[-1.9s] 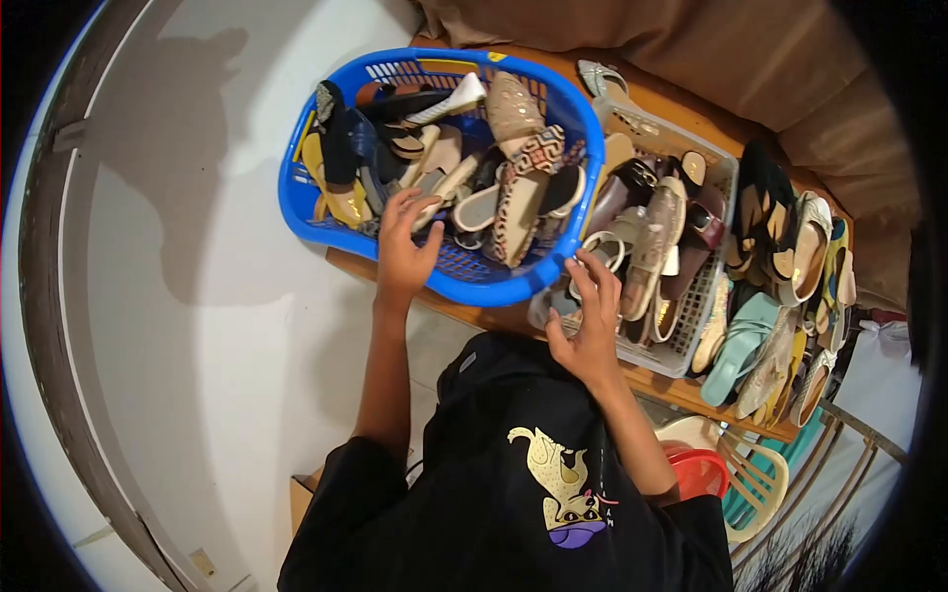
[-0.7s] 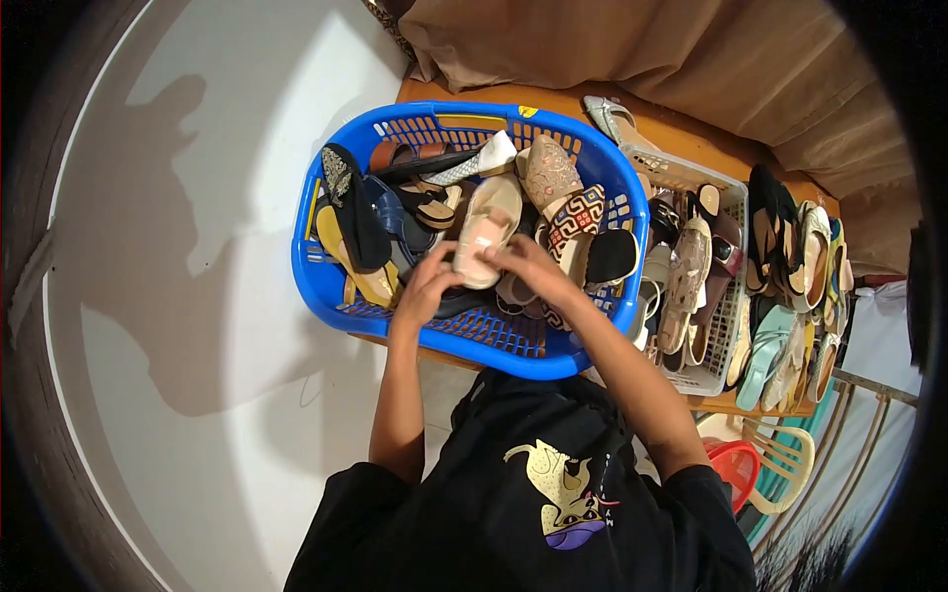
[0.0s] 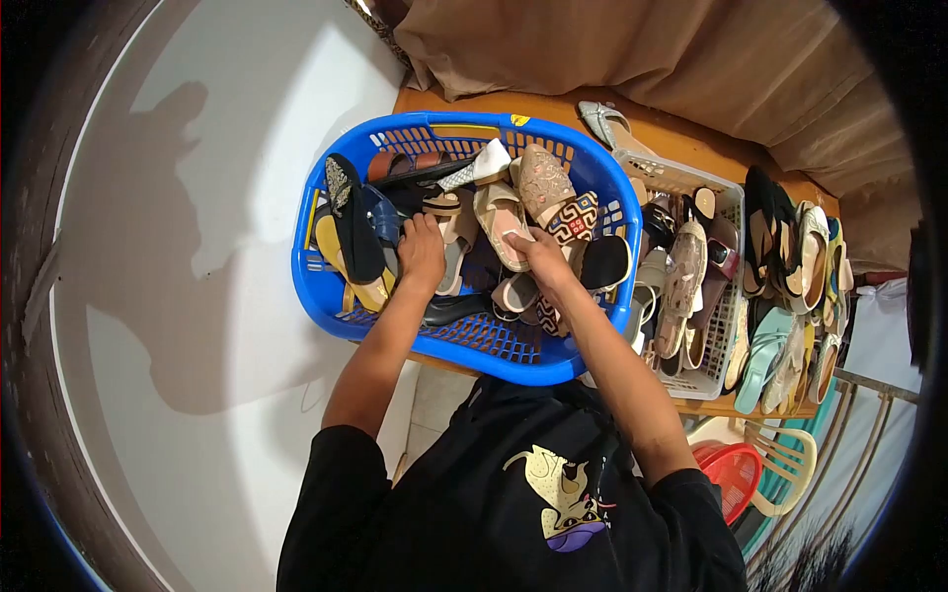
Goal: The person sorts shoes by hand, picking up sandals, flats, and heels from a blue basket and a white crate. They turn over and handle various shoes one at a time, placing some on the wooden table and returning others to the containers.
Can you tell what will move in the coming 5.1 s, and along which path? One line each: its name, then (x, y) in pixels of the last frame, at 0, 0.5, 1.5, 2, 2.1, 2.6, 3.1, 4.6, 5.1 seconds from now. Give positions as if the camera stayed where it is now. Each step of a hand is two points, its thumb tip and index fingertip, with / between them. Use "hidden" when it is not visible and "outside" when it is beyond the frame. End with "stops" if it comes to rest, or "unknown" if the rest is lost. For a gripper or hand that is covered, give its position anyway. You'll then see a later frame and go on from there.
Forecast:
beige lace flat mule: (505, 226) (510, 229) (503, 245) (529, 220) (532, 226) (534, 243) (531, 238) (498, 245) (495, 241)
beige lace flat mule: (453, 244) (454, 219) (411, 230) (458, 231) (457, 227) (451, 225) (435, 220) (401, 241) (401, 237)
left hand: (435, 253)/(424, 220) (453, 240)/(436, 219) (367, 221)/(427, 199) (428, 221)/(458, 209) (441, 227)/(455, 211) (456, 228)/(436, 218) (451, 227)/(419, 223) (352, 244)/(389, 210) (357, 246)/(395, 208)
right hand: (507, 236)/(508, 233) (518, 239)/(514, 233) (525, 295)/(522, 250) (542, 261)/(548, 215) (550, 255)/(553, 217) (559, 234)/(562, 215) (549, 246)/(581, 211) (523, 252)/(542, 237) (515, 249)/(521, 227)

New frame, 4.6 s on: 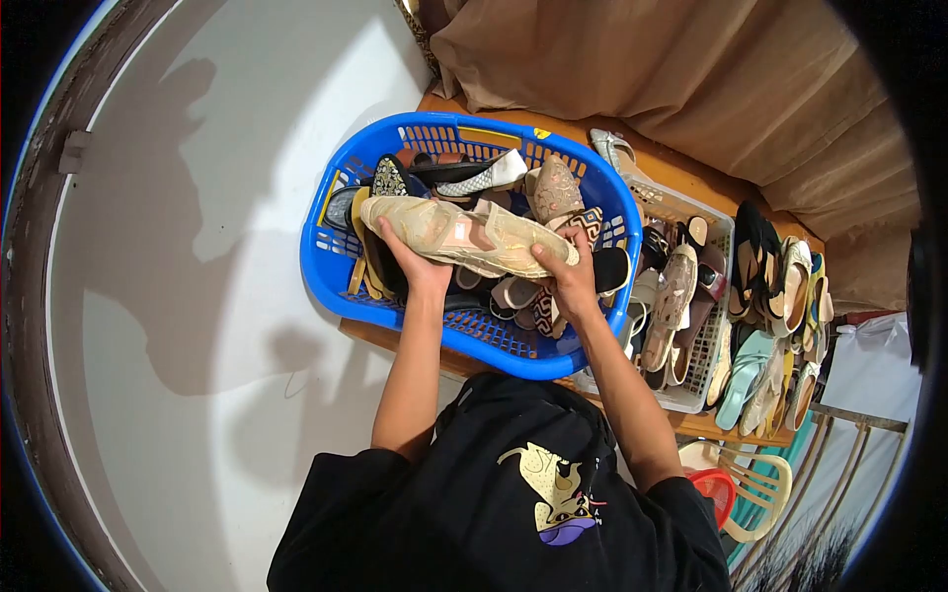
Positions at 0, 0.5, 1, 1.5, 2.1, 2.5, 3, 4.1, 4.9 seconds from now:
beige lace flat mule: (511, 241) (508, 237) (496, 241) (520, 232) (515, 230) (516, 235) (516, 229) (693, 271) (732, 344)
beige lace flat mule: (421, 226) (421, 221) (404, 222) (378, 206) (435, 195) (442, 206) (470, 184) (635, 289) (704, 397)
left hand: (374, 221)/(411, 197) (379, 223)/(418, 195) (347, 236)/(382, 198) (299, 221)/(330, 178) (400, 186)/(419, 172) (397, 173)/(406, 167) (441, 164)/(442, 164) (607, 306)/(611, 263) (675, 349)/(673, 338)
right hand: (536, 248)/(553, 238) (528, 245)/(534, 228) (519, 255)/(524, 230) (552, 246)/(557, 227) (554, 247)/(548, 226) (554, 245)/(549, 228) (522, 259)/(549, 225) (687, 294)/(691, 261) (692, 375)/(740, 344)

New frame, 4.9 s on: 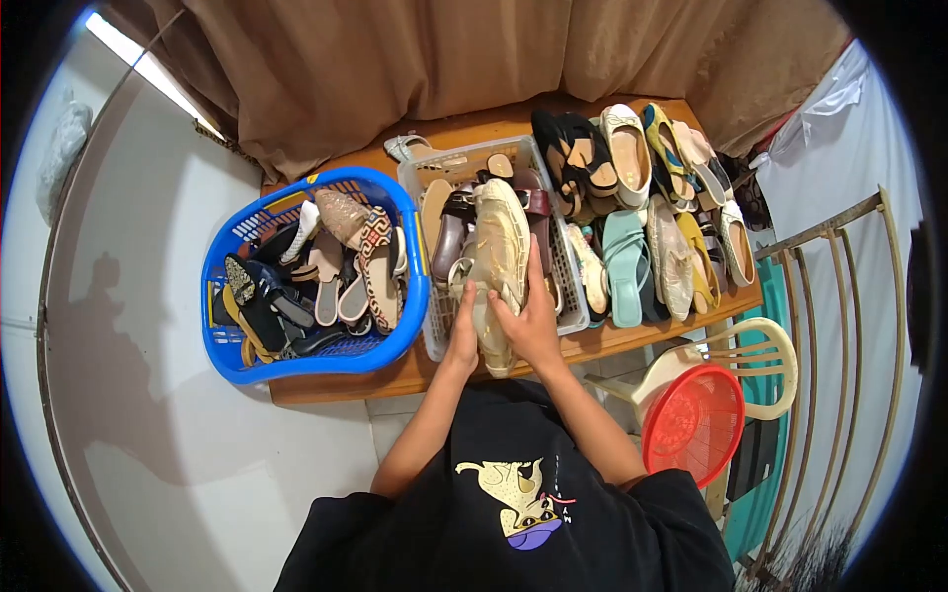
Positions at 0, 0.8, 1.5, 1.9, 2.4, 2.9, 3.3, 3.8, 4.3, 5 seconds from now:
beige lace flat mule: (501, 241) (597, 271) (692, 254) (667, 230) (665, 222) (658, 217) (664, 220) (662, 232) stops
beige lace flat mule: (498, 306) (604, 331) (698, 305) (673, 278) (669, 263) (662, 255) (668, 257) (671, 278) stops
left hand: (463, 280)/(484, 272) (597, 283)/(580, 266) (704, 264)/(682, 245) (677, 235)/(650, 220) (677, 241)/(663, 218) (672, 239)/(664, 210) (685, 257)/(679, 233) (539, 273)/(542, 264) (327, 300)/(326, 292) (341, 312)/(326, 297)
right hand: (493, 294)/(533, 236) (609, 340)/(631, 278) (705, 296)/(705, 275) (679, 265)/(684, 240) (674, 266)/(685, 235) (658, 261)/(674, 232) (664, 262)/(675, 232) (573, 270)/(579, 236) (402, 315)/(394, 302) (364, 318)/(344, 301)

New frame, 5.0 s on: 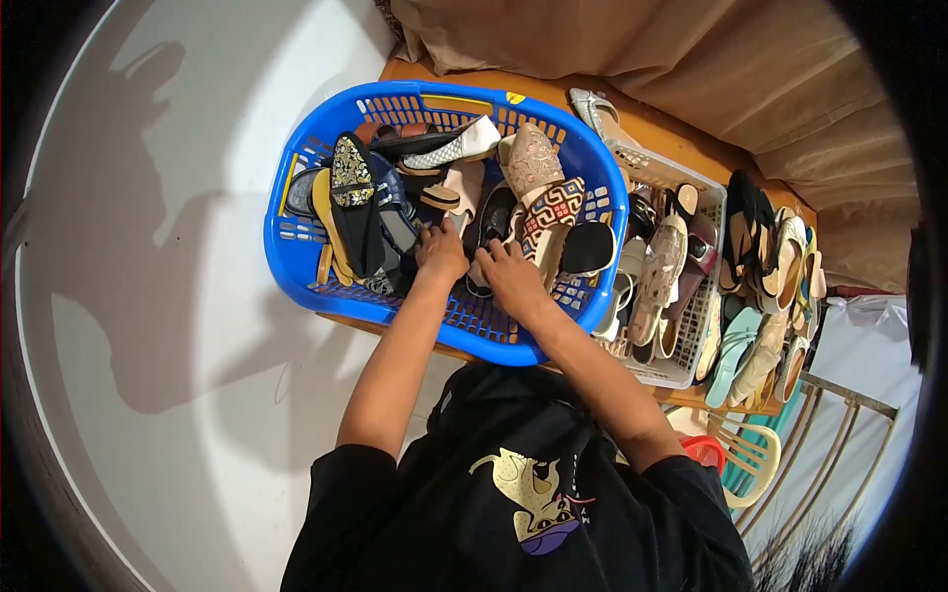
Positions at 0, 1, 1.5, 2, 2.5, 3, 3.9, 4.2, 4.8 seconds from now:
cream block-heel mule: (459, 204) (517, 264) (682, 328) (733, 321) (717, 318) (709, 343) (735, 362) (732, 376) (755, 410)
cream block-heel mule: (492, 258) (632, 283) (723, 333) (733, 322) (779, 348) (729, 370) (748, 370) (733, 401) (737, 428)
left hand: (463, 260)/(445, 231) (508, 312)/(490, 270) (670, 393)/(677, 307) (705, 390)/(723, 306) (689, 346)/(706, 310) (692, 346)/(697, 316) (709, 403)/(733, 318) (708, 413)/(744, 351) (711, 416)/(720, 361)
right hand: (499, 286)/(485, 258) (627, 331)/(631, 319) (703, 392)/(716, 350) (735, 370)/(721, 317) (738, 363)/(761, 322) (746, 351)/(759, 342) (755, 339)/(794, 315) (763, 349)/(770, 315) (780, 408)/(786, 398)

